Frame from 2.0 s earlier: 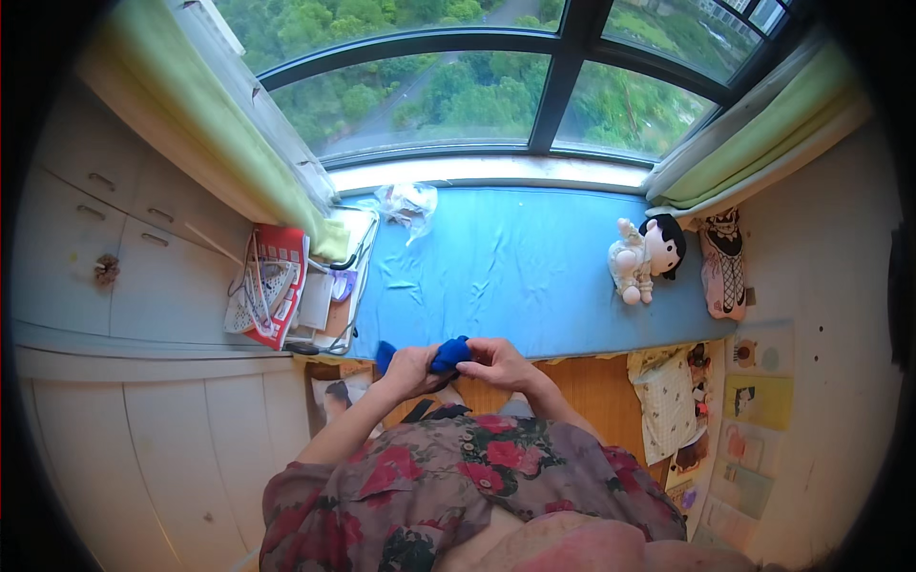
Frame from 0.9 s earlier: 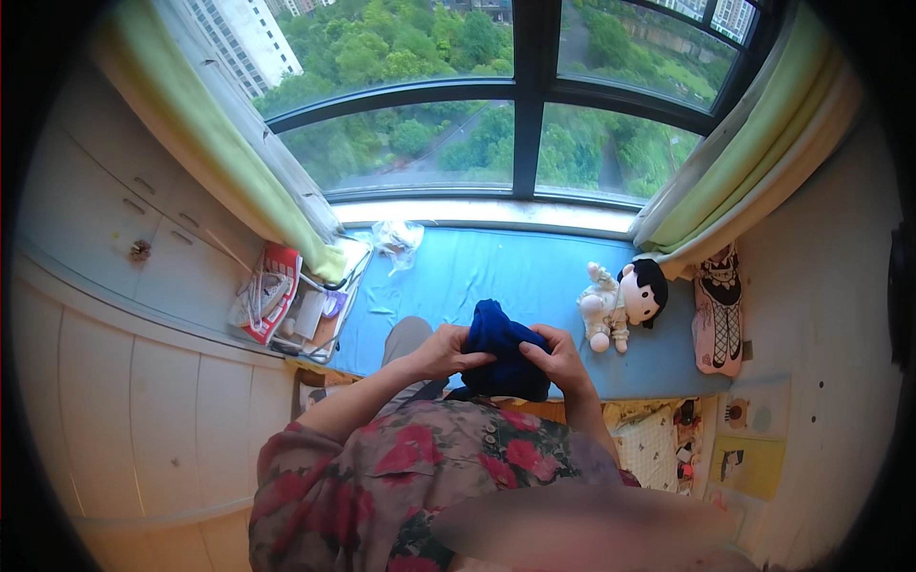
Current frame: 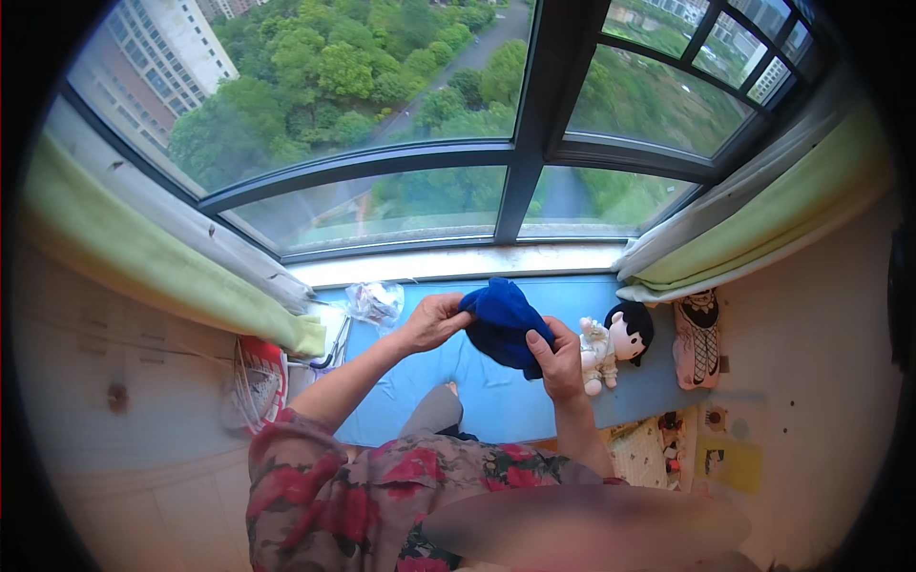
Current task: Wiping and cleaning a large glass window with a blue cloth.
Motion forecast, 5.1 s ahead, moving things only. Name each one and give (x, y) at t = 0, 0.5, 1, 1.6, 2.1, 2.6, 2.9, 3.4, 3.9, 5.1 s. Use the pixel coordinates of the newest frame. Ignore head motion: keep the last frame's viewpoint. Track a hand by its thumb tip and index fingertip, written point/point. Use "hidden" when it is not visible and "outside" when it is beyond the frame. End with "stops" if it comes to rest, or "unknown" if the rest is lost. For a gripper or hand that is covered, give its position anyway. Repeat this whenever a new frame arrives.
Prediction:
blue cleaning cloth: (505, 325) (500, 316) (538, 185) (512, 102) (437, 62) (424, 47) (415, 48) (469, 55) (425, 29) (422, 40)
left hand: (473, 313)/(480, 314) (465, 302)/(473, 308) (498, 195)/(504, 203) (482, 119)/(482, 108) (406, 83)/(414, 72) (405, 90)/(429, 60) (419, 82)/(425, 81) (407, 65)/(417, 85) (403, 11)/(430, 21) (453, 57)/(450, 34)
right hand: (525, 333)/(520, 326) (523, 298)/(520, 293) (566, 168)/(556, 169) (545, 86)/(536, 81) (468, 43)/(473, 39) (423, 52)/(435, 28) (426, 45)/(419, 29) (542, 19)/(538, 16) (452, 82)/(454, 36) (465, 66)/(458, 37)

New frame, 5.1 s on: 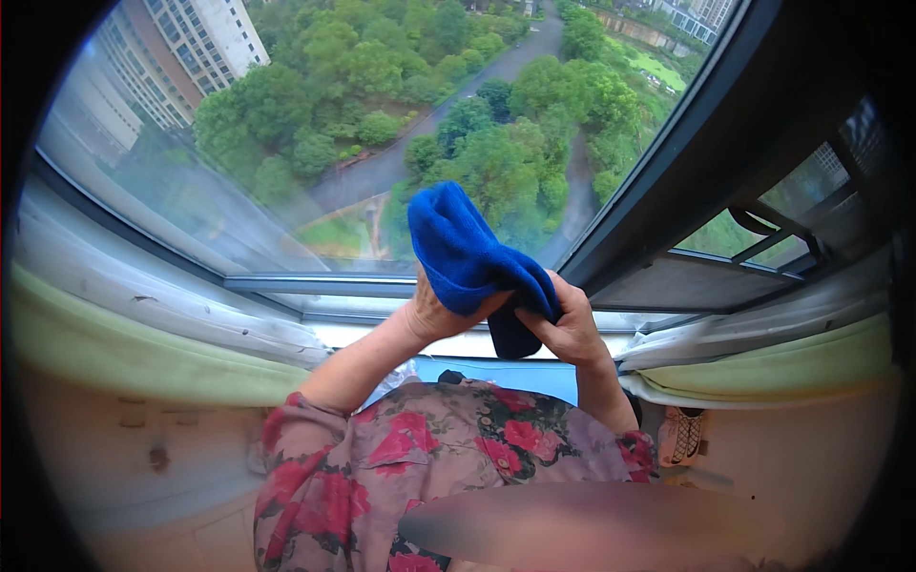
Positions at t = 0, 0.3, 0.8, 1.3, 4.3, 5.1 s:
blue cleaning cloth: (475, 262) (436, 136) (386, 58) outside outside outside
left hand: (507, 296)/(508, 265) (468, 173)/(478, 128) (387, 41)/(387, 24) outside unknown
right hand: (518, 315)/(517, 267) (528, 224)/(558, 160) (413, 122)/(406, 63) outside unknown

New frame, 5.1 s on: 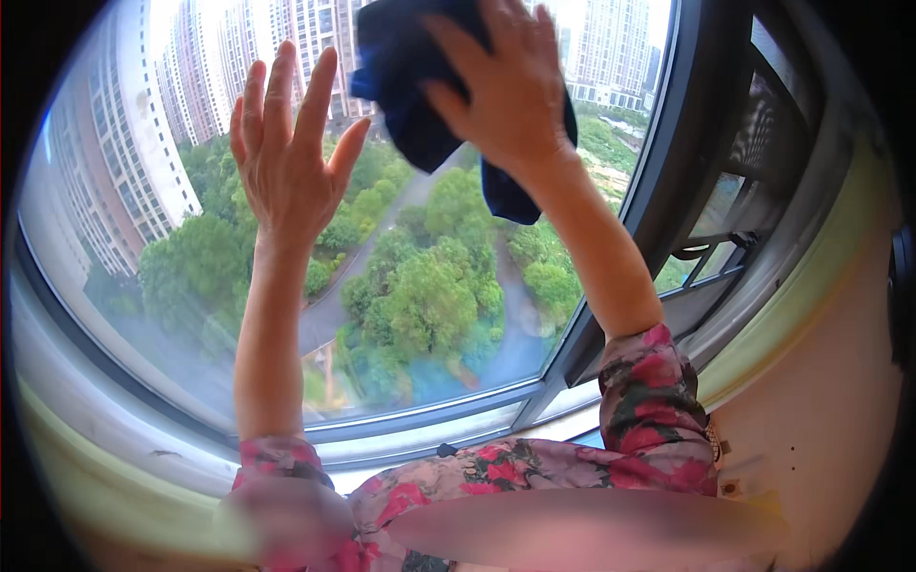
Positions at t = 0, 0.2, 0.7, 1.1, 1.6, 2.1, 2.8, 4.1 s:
blue cleaning cloth: (451, 89) (549, 85) (420, 167) (467, 157) (331, 204) (244, 238) (309, 273) (261, 302)
left hand: (375, 116)/(342, 49) (375, 121)/(338, 52) (364, 128)/(311, 50) (368, 151)/(301, 53) (420, 221)/(351, 140) (244, 177)/(157, 171) (372, 263)/(323, 212) (261, 275)/(201, 259)
right hand: (468, 65)/(469, 3) (530, 65)/(544, 19) (420, 178)/(413, 136) (435, 170)/(443, 117) (418, 162)/(398, 132) (398, 140)/(379, 112) (379, 143)/(352, 119) (334, 165)/(331, 153)

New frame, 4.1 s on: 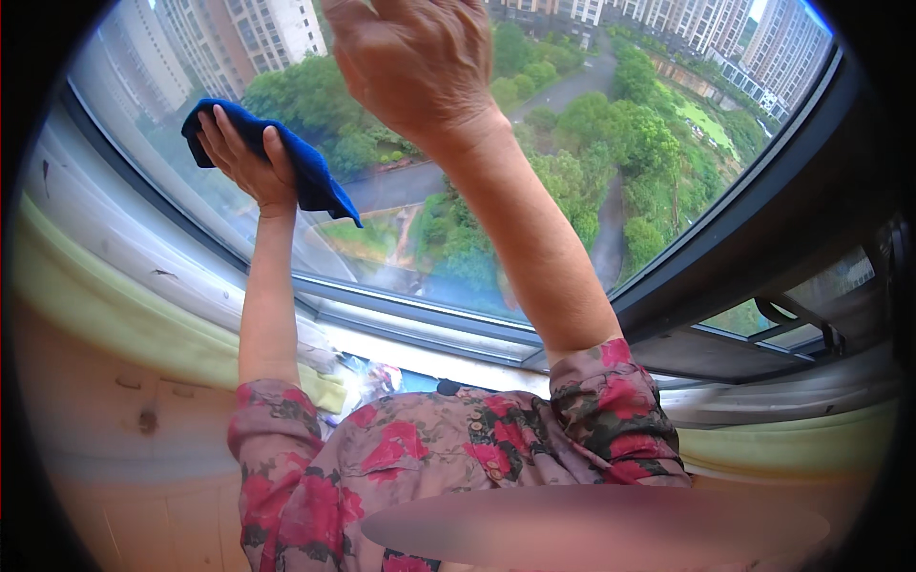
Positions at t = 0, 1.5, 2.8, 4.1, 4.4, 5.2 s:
blue cleaning cloth: (269, 154) (196, 119) (189, 146) (225, 85) (235, 83) (204, 81)
left hand: (274, 126)/(217, 105) (241, 99)/(176, 73) (198, 126)/(160, 120) (250, 87)/(225, 56) (258, 93)/(235, 49) (139, 185)/(175, 75)
right hand: (335, 12)/outside (266, 112)/(244, 91) (297, 95)/(268, 80) (271, 109)/(252, 84) (273, 106)/(257, 84) (200, 124)/(193, 104)

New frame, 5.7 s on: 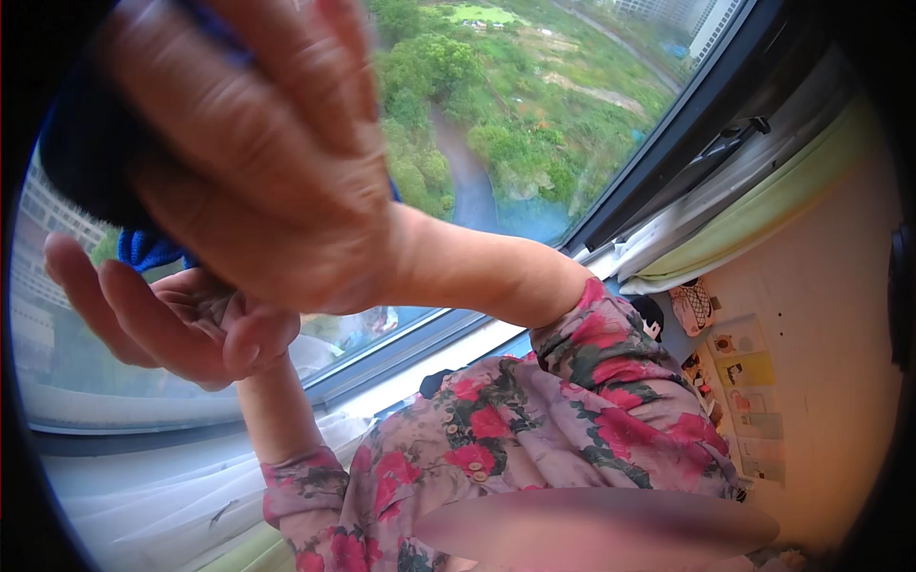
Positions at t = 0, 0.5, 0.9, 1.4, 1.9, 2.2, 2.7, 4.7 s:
blue cleaning cloth: (150, 129) (228, 126) (196, 173) (212, 129) (234, 114) (264, 97) (290, 78) (667, 60)
left hand: (223, 299)/(100, 293) (258, 318)/(164, 191) (205, 345)/(117, 199) (256, 287)/(111, 224) (253, 305)/(103, 237) (213, 303)/(99, 244) (235, 268)/(134, 203) (493, 155)/(453, 44)
right hand: (129, 216)/(125, 191) (215, 222)/(208, 185) (183, 258)/(163, 219) (152, 220)/(154, 192) (136, 178)/(130, 129) (165, 179)/(152, 153) (304, 57)/(308, 11) outside

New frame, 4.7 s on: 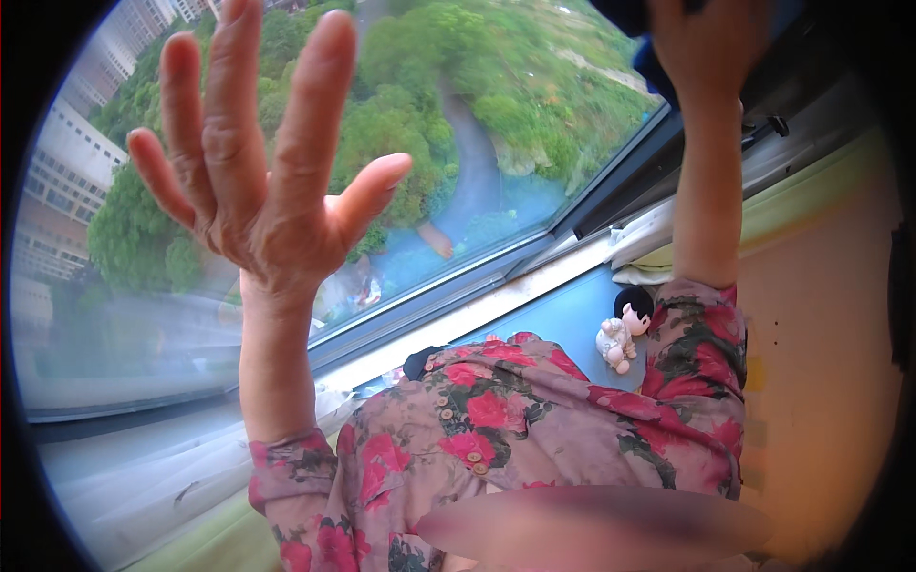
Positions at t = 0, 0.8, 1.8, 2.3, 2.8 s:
blue cleaning cloth: (673, 31) (719, 44) (514, 76) (175, 238) (108, 138)

